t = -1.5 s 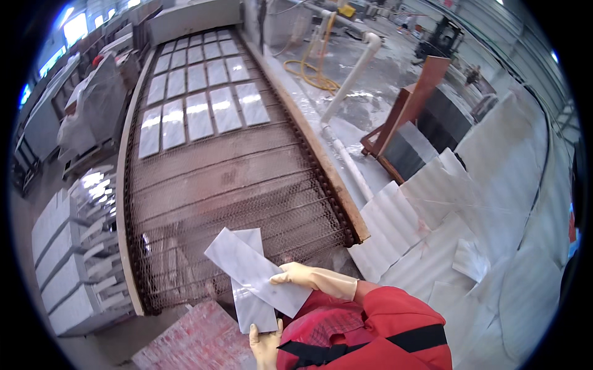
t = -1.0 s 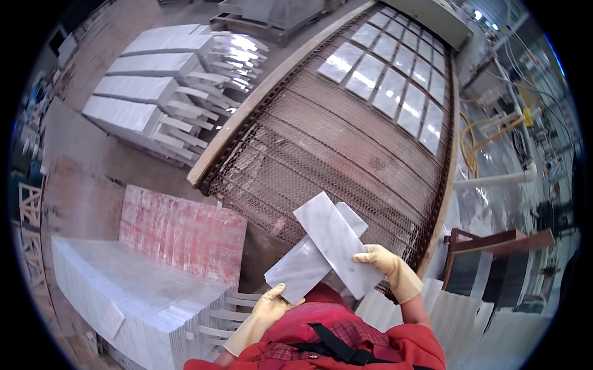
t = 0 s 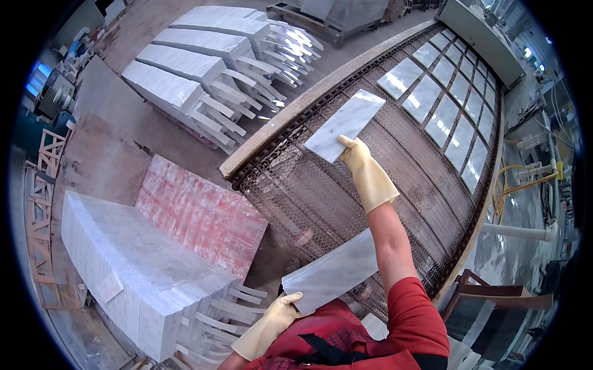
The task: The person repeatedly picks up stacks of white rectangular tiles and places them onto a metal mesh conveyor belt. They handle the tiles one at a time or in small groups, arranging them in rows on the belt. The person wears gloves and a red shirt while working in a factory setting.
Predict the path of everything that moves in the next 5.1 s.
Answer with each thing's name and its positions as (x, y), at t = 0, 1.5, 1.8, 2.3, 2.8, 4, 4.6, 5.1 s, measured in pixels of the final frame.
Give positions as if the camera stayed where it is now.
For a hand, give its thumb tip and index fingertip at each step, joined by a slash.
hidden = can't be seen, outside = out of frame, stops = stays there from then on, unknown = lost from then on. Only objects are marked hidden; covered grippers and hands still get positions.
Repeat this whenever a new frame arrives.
white marble tile: hidden (345, 266) (357, 265) (380, 249) (379, 154) stops
white marble tile: hidden hidden hidden hidden hidden (347, 262) (361, 284) (405, 222)
white marble tiles: (334, 271) (322, 265) (325, 264) (330, 265) (339, 259) (337, 254) (322, 260) (325, 258)
left hand: (299, 295)/(304, 287) (295, 281)/(302, 278) (301, 289)/(302, 279) (306, 292)/(304, 279) (286, 268)/(302, 272) (298, 270)/(309, 268) (291, 286)/(292, 273) (290, 280)/(291, 271)
right hand: (339, 135)/(337, 130) (335, 286)/(328, 289) (356, 285)/(350, 286) (388, 262)/(380, 261) (374, 164)/(371, 162) (352, 289)/(351, 286) (358, 296)/(350, 294) (409, 232)/(400, 231)

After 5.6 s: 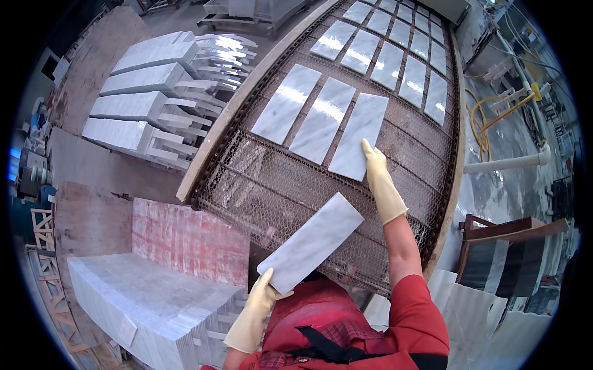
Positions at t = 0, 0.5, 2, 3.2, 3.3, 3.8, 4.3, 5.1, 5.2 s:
white marble tile: hidden hidden hidden hidden hidden (330, 251) (392, 214) (418, 168) (419, 170)
left hand: (270, 268)/(277, 265) (257, 260)/(278, 252) (270, 273)/(280, 265) (265, 263)/(286, 259) (268, 263)/(287, 259) (288, 282)/(288, 264) (270, 275)/(277, 265) (257, 269)/(273, 262) (256, 270)/(274, 262)
right hand: (363, 140)/(361, 145) (369, 182)/(370, 173) (400, 170)/(394, 173) (379, 221)/(378, 216) (347, 251)/(343, 252) (336, 269)/(326, 269) (404, 229)/(395, 231) (427, 183)/(425, 186) (434, 190)/(433, 188)

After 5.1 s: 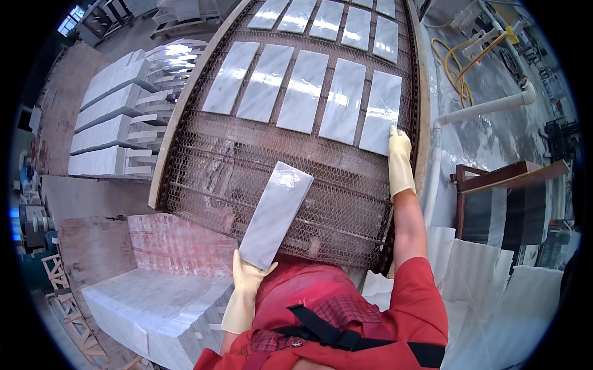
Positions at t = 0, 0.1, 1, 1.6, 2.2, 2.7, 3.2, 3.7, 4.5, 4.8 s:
white marble tile: hidden hidden (275, 228) (296, 222) (237, 204) (234, 195) (231, 196) (225, 200) stops
white marble tiles: (276, 215) (275, 215) (245, 226) (192, 189) (202, 185) (197, 184) (193, 185) stops
left hand: (237, 251)/(252, 241) (238, 253)/(253, 242) (241, 246)/(250, 234) (190, 223)/(196, 213) (189, 216)/(199, 210) (182, 217)/(194, 212) (175, 223)/(185, 216) (190, 255)/(202, 257) (238, 339)/(245, 334) outside/(251, 364)
right hand: (395, 126)/(395, 131) (401, 130)/(402, 130) (288, 230)/(283, 225) (303, 230)/(306, 221) (241, 214)/(247, 207) (237, 207)/(238, 205) (239, 207)/(240, 206) (236, 245)/(231, 225) (221, 227)/(209, 215) (219, 238)/(210, 225)

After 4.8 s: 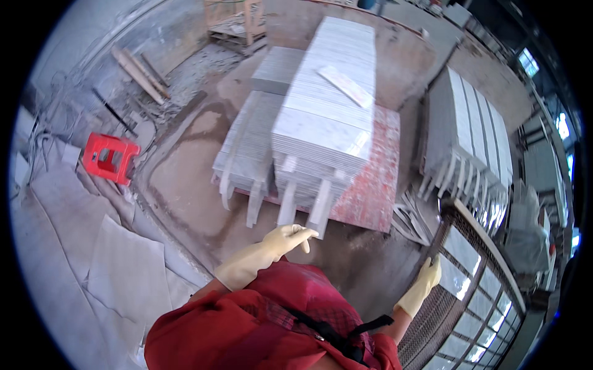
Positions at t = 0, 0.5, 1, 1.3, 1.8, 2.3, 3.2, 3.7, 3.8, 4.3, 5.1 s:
left hand: (308, 230)/(310, 240) (159, 236)/(171, 237) (140, 233)/(148, 234) (124, 181)/(129, 182) (133, 130)/(138, 131) (152, 102)/(156, 102) (234, 75)/(237, 79) (262, 73)/(257, 77) stops
right hand: (426, 257)/(436, 253) (239, 216)/(239, 210) (201, 194)/(204, 192) (220, 165)/(228, 169) (207, 145)/(213, 149) (210, 138)/(215, 143) (259, 108)/(261, 115) (287, 78)/(296, 81) (292, 76)/(302, 78) (300, 75)/(308, 86) (296, 85)/(299, 97)

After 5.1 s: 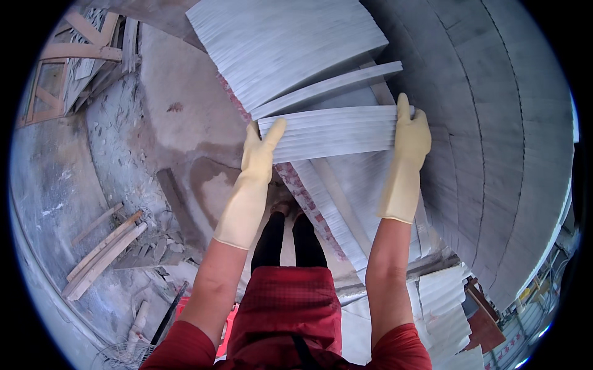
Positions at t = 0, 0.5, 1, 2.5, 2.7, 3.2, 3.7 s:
stack of white marble tiles: (332, 132) (332, 132) (337, 145) (286, 342) (304, 358) outside outside
left hand: (282, 121)/(264, 115) (270, 126)/(258, 119) (272, 152)/(269, 139) (213, 286)/(231, 287) (235, 301)/(245, 297) (301, 360)/(294, 345) outside/(328, 369)
right hand: (403, 97)/(409, 110) (403, 95)/(401, 97) (415, 98)/(400, 96) (378, 337)/(351, 320) (389, 359)/(369, 340) outside/(362, 364) outside

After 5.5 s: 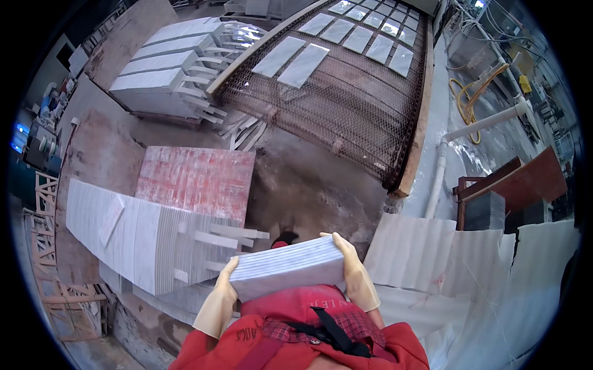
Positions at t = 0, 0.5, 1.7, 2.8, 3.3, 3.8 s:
stack of white marble tiles: (287, 267) (290, 160) (292, 135) (291, 129) (293, 133) (295, 131)
left hand: (234, 258)/(246, 261) (242, 165)/(256, 169) (255, 158)/(272, 156) (248, 149)/(269, 145) (252, 150)/(274, 149) (249, 153)/(274, 152)
right hand: (335, 235)/(324, 235) (325, 116)/(319, 126) (305, 85)/(307, 85) (303, 83)/(307, 86) (323, 88)/(324, 95) (287, 156)/(291, 172)

